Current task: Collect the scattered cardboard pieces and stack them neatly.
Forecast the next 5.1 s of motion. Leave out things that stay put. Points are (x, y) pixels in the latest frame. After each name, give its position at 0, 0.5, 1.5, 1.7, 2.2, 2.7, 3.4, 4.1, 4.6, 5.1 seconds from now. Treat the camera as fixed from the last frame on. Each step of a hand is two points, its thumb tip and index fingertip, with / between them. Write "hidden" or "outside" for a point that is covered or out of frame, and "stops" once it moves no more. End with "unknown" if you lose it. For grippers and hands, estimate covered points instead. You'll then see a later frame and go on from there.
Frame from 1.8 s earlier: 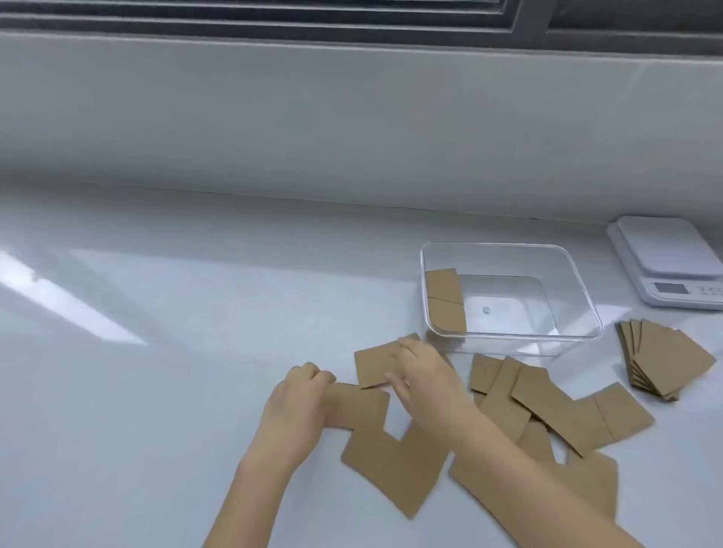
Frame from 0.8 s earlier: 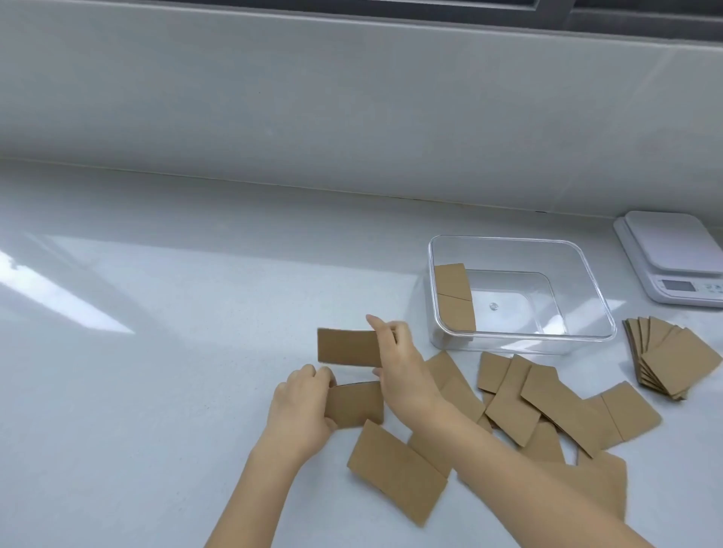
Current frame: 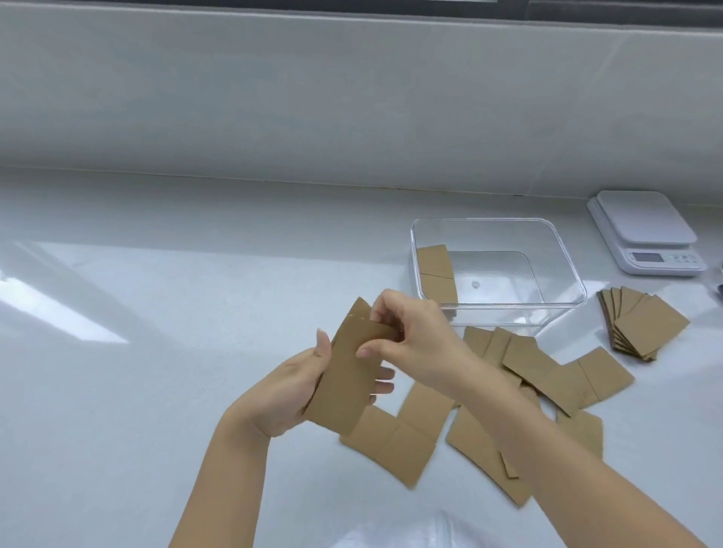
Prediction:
stack of brown cardboard pieces: (345, 367) (305, 357) (313, 376) (312, 378) (312, 370) (320, 366) (336, 395) (347, 372) (376, 387) (386, 398)
brown cardboard piece: (390, 446) (371, 447) hidden hidden hidden hidden hidden hidden hidden hidden
brown cardboard piece: (427, 407) (427, 407) (431, 409) (431, 410) (466, 360) hidden hidden hidden hidden hidden
brown cardboard piece: (431, 347) (431, 347) (431, 347) (431, 347) (431, 347) (434, 366) (430, 352) (448, 349) (391, 387) hidden
left hand: (334, 329)/(381, 353) (319, 350)/(322, 319) (331, 346)/(345, 348) (335, 351)/(345, 351) (327, 341)/(336, 338) (337, 349)/(304, 290) (289, 320)/(324, 336) (306, 315)/(323, 326) (351, 317)/(384, 316) (386, 346)/(384, 329)
right hand: (358, 349)/(376, 330) (355, 457)/(363, 403) (440, 383)/(393, 360) (450, 384)/(414, 368) (451, 368)/(460, 359) (425, 369)/(449, 355) (425, 314)/(422, 339) (441, 311)/(424, 322) (375, 346)/(379, 361) (483, 371)/(478, 357)

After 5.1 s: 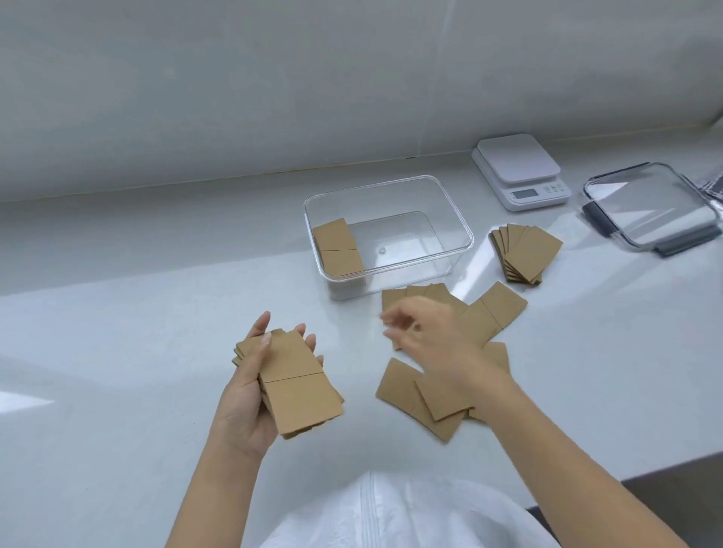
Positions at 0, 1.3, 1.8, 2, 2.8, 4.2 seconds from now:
stack of brown cardboard pieces: (290, 382) (334, 415) (345, 421) (359, 414) (383, 400) (368, 405)
brown cardboard piece: (413, 399) (430, 417) (421, 426) (469, 347) (468, 316) (437, 323)
brown cardboard piece: (419, 319) (419, 319) (419, 319) (419, 319) (419, 319) (399, 338)
left hand: (280, 331)/(277, 314) (303, 377)/(312, 356) (318, 381)/(323, 358) (340, 369)/(336, 349) (375, 344)/(371, 338) (343, 344)/(354, 332)
right hand: (385, 330)/(379, 319) (414, 403)/(417, 375) (417, 408)/(390, 384) (446, 351)/(449, 343) (451, 317)/(464, 306) (408, 319)/(407, 303)

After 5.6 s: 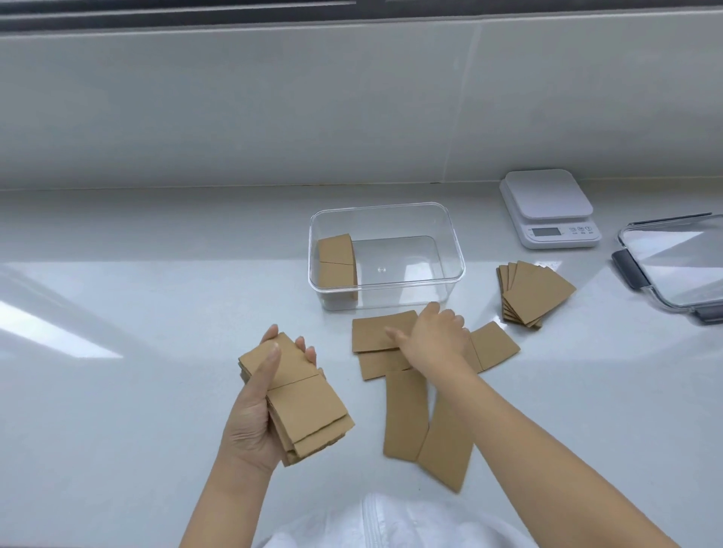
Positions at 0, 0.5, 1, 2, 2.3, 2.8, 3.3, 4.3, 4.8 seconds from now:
stack of brown cardboard pieces: (297, 398) (300, 393) (319, 394) (321, 382) (317, 387) (332, 387) (333, 383) (336, 375) (319, 379)
brown cardboard piece: (384, 332) (383, 330) (368, 362) hidden hidden hidden hidden hidden hidden
brown cardboard piece: (386, 363) (382, 367) (350, 418) hidden hidden hidden hidden hidden hidden
brown cardboard piece: (406, 415) (406, 415) (406, 415) (394, 430) (389, 356) (444, 428) (440, 421) (465, 358) (453, 371)
brown cardboard piece: (448, 444) (448, 444) (448, 444) (448, 444) (448, 444) (448, 444) (430, 454) (457, 360) (438, 380)
brown cardboard piece: (485, 348) (485, 348) (485, 348) (485, 348) (485, 348) (485, 348) (485, 348) (447, 377) (425, 399)
left hand: (286, 349)/(281, 324) (280, 347)/(288, 320) (310, 336)/(359, 318) (290, 343)/(322, 301) (279, 350)/(318, 311) (293, 350)/(320, 316) (295, 345)/(320, 313) (303, 336)/(325, 311) (277, 338)/(305, 311)
right hand: (389, 325)/(431, 318) (390, 328)/(399, 331) (372, 344)/(364, 330) (395, 424)/(385, 374) (397, 347)/(409, 319) (446, 426)/(454, 375) (448, 413)/(469, 401) (468, 358)/(500, 342) (458, 370)/(485, 353)

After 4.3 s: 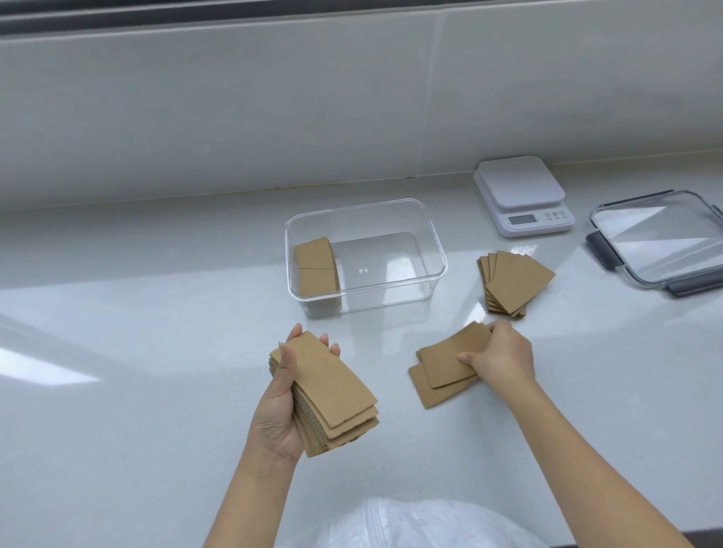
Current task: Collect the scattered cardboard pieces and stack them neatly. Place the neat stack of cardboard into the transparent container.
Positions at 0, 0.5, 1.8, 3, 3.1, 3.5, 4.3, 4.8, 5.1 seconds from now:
stack of brown cardboard pieces: (325, 391) (307, 397) (448, 383) (538, 292) (540, 281) (523, 274) (509, 306) (473, 363) (467, 364)
brown cardboard piece: (454, 355) (443, 370) hidden hidden hidden hidden hidden hidden hidden
brown cardboard piece: (447, 364) (431, 387) hidden hidden hidden hidden hidden hidden hidden
brown cardboard piece: (439, 383) (416, 414) hidden hidden hidden hidden hidden hidden hidden
fanned pile of cardboard pieces: (515, 284) (515, 284) (515, 284) (515, 284) (515, 284) (497, 268) hidden hidden hidden
left hand: (286, 355)/(307, 323) (259, 361)/(286, 326) (471, 382)/(493, 354) (522, 270)/(530, 268) (514, 258)/(512, 258) (490, 254)/(513, 265) (490, 274)/(519, 299) (486, 378)/(461, 305) (474, 405)/(429, 338)
right hand: (457, 353)/(487, 334) (448, 367)/(473, 346) (454, 313)/(460, 295) (534, 269)/(521, 267) (538, 258)/(527, 262) (515, 260)/(534, 266) (489, 303)/(512, 293) (480, 368)/(458, 332) (474, 403)/(470, 332)

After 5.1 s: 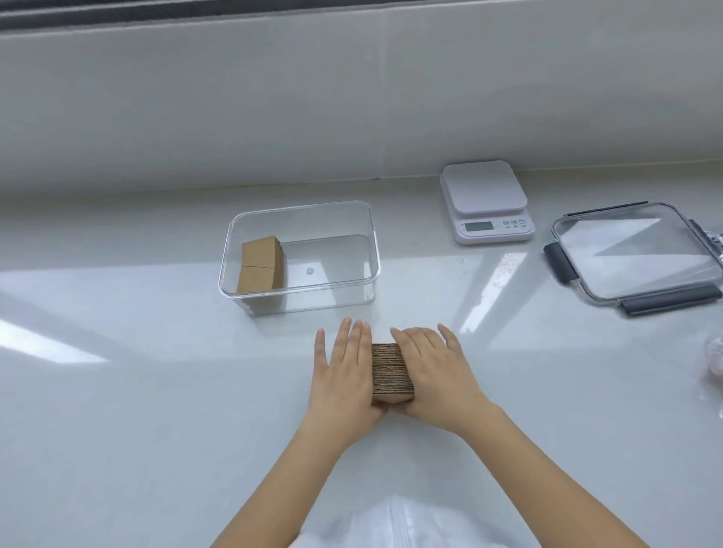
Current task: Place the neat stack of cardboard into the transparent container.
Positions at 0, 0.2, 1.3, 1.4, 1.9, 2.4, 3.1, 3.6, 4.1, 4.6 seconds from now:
stack of brown cardboard pieces: (390, 373) (389, 373) (376, 335) (385, 338) (413, 351) (412, 366) (388, 372) (391, 372) (395, 328) (352, 307)
left hand: (389, 415)/(356, 343) (384, 416)/(364, 342) (359, 357)/(367, 277) (363, 354)/(377, 277) (429, 379)/(416, 287) (443, 394)/(415, 309) (401, 399)/(368, 332) (401, 394)/(364, 339) (384, 340)/(372, 310) (350, 319)/(348, 301)
right hand: (389, 413)/(398, 340) (393, 415)/(399, 358) (355, 368)/(382, 330) (362, 371)/(387, 332) (382, 384)/(402, 335) (376, 391)/(400, 344) (389, 392)/(390, 352) (390, 388)/(391, 350) (367, 325)/(358, 317) (318, 286)/(324, 295)

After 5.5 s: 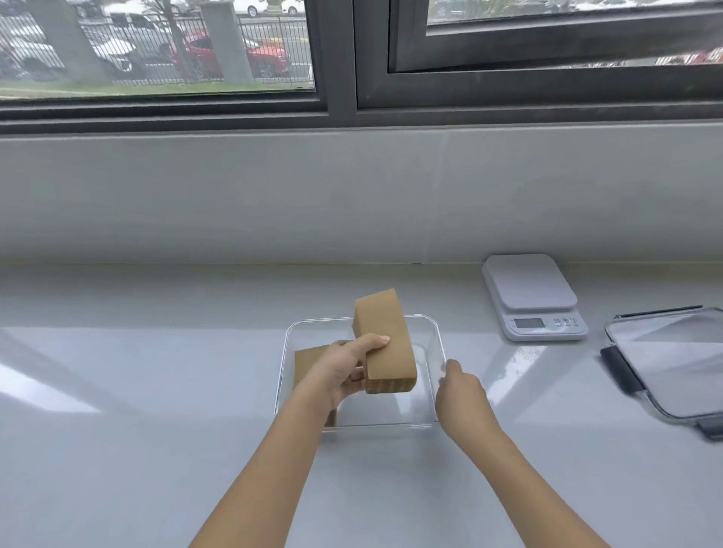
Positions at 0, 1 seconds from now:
clear plastic container: (361, 375) (371, 391)
stack of brown cardboard pieces: (384, 341) (414, 396)
left hand: (390, 340)/(376, 345) (420, 397)/(405, 394)
right hand: (456, 389)/(447, 375) (461, 396)/(458, 398)

